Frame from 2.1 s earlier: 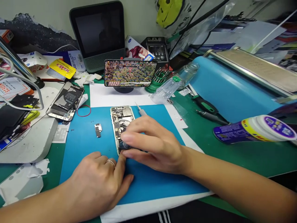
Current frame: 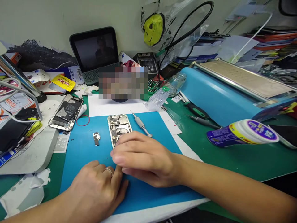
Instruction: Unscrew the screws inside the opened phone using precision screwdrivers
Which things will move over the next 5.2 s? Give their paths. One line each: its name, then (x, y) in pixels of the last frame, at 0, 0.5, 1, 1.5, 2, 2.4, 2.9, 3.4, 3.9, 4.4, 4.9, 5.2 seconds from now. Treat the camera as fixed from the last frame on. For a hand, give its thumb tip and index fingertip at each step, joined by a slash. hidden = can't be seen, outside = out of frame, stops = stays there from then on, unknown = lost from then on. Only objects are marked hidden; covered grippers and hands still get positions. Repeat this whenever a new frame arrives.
dark gray precision screwdriver: (137, 128) (146, 116) hidden hidden hidden hidden hidden hidden hidden hidden hidden hidden
left hand: (126, 177)/(119, 180) (129, 180)/(127, 161) (131, 183)/(126, 161) (131, 182)/(127, 161) (129, 183)/(126, 161) (130, 182)/(126, 160) (130, 183)/(127, 160) stops
right hand: (128, 169)/(111, 166) (141, 113)/(134, 108) (124, 113)/(124, 102) (123, 114)/(123, 92) (127, 103)/(130, 86) (127, 105)/(126, 104) (128, 104)/(124, 102) (132, 103)/(128, 108) (130, 103)/(129, 103) (129, 104)/(126, 108) (130, 104)/(128, 102) (130, 104)/(128, 101)

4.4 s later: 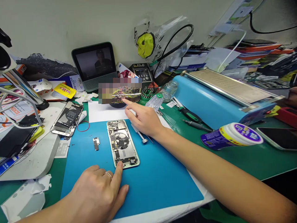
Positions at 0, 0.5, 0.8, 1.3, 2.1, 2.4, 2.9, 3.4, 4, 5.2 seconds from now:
right hand: (127, 110)/(125, 113) (128, 110)/(126, 108) (127, 110)/(126, 107) (127, 110)/(126, 107) (127, 110)/(126, 106) (126, 110)/(126, 106) (127, 110)/(126, 107) (127, 110)/(127, 107) (128, 108)/(128, 106) (133, 124)/(137, 128)

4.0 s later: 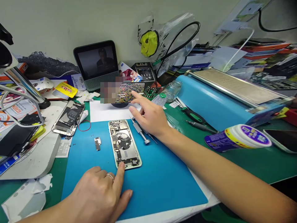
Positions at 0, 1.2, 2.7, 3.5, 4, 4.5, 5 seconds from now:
light gray precision screwdriver: (139, 129) (138, 130) (127, 152) (143, 148) (138, 147) (139, 150) (140, 149)
left hand: (132, 190)/(127, 166) (130, 191)/(125, 167) (130, 191)/(128, 167) (122, 164)/(121, 158) (119, 160)/(123, 163) stops
right hand: (131, 108)/(130, 105) (135, 124)/(139, 128) (121, 157)/(122, 155) (147, 145)/(138, 146) (139, 149)/(132, 132) (140, 150)/(138, 132) (141, 147)/(140, 131)

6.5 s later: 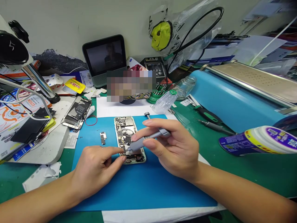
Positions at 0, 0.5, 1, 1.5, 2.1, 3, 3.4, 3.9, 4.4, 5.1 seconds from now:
light gray precision screwdriver: (143, 142) (142, 142) (147, 143) (138, 150) (136, 150) (133, 156) (132, 154) (133, 156) (131, 154) (131, 158)
left hand: (124, 155)/(125, 152) (122, 154)/(126, 155) (127, 163)/(127, 154) (127, 162)/(125, 163) (127, 162)/(124, 163) (127, 162)/(120, 168) (127, 162)/(118, 171) (127, 161)/(118, 166) (126, 162)/(121, 164) (117, 185)/(126, 191)
right hand: (144, 142)/(144, 126) (143, 142)/(143, 126) (150, 142)/(156, 119) (138, 155)/(130, 141) (135, 154)/(128, 142) (138, 157)/(123, 149) (143, 175)/(121, 143) (139, 158)/(122, 147) (136, 159)/(120, 146) (135, 161)/(122, 154)

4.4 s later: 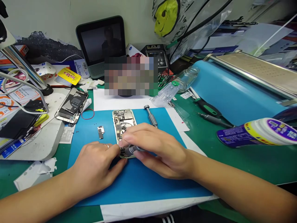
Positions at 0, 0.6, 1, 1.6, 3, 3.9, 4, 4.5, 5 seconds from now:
light gray precision screwdriver: (132, 149) (131, 153) (127, 154) (132, 151) hidden (129, 152) (129, 151) (147, 137) (146, 108)
left hand: (124, 156)/(119, 159) (116, 183)/(126, 190) (144, 218)/(147, 219) (144, 202)/(145, 197) (136, 195)/(135, 191) (136, 195)/(134, 192) (136, 196)/(133, 193) (137, 197)/(136, 192) (137, 198)/(137, 192)
right hand: (136, 154)/(119, 142) (135, 157)/(121, 150) (132, 158)/(119, 151) (135, 155)/(120, 145) (135, 160)/(120, 159) (130, 158)/(118, 146) (132, 155)/(118, 146) (138, 142)/(144, 117) (148, 113)/(140, 117)

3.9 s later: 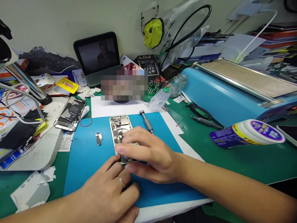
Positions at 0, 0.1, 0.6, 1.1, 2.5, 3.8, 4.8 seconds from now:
dark gray precision screwdriver: (147, 123) (147, 123) (147, 123) (147, 123) (142, 122) (134, 146) (134, 149)
light gray precision screwdriver: (124, 159) (125, 158) (140, 143) (141, 115) (146, 115) stops
right hand: (127, 164)/(114, 154) (128, 161)/(114, 153) (133, 148)/(136, 126) (144, 119)/(136, 123) (143, 117)/(137, 110) (134, 151)/(134, 143) (132, 152)/(132, 146)

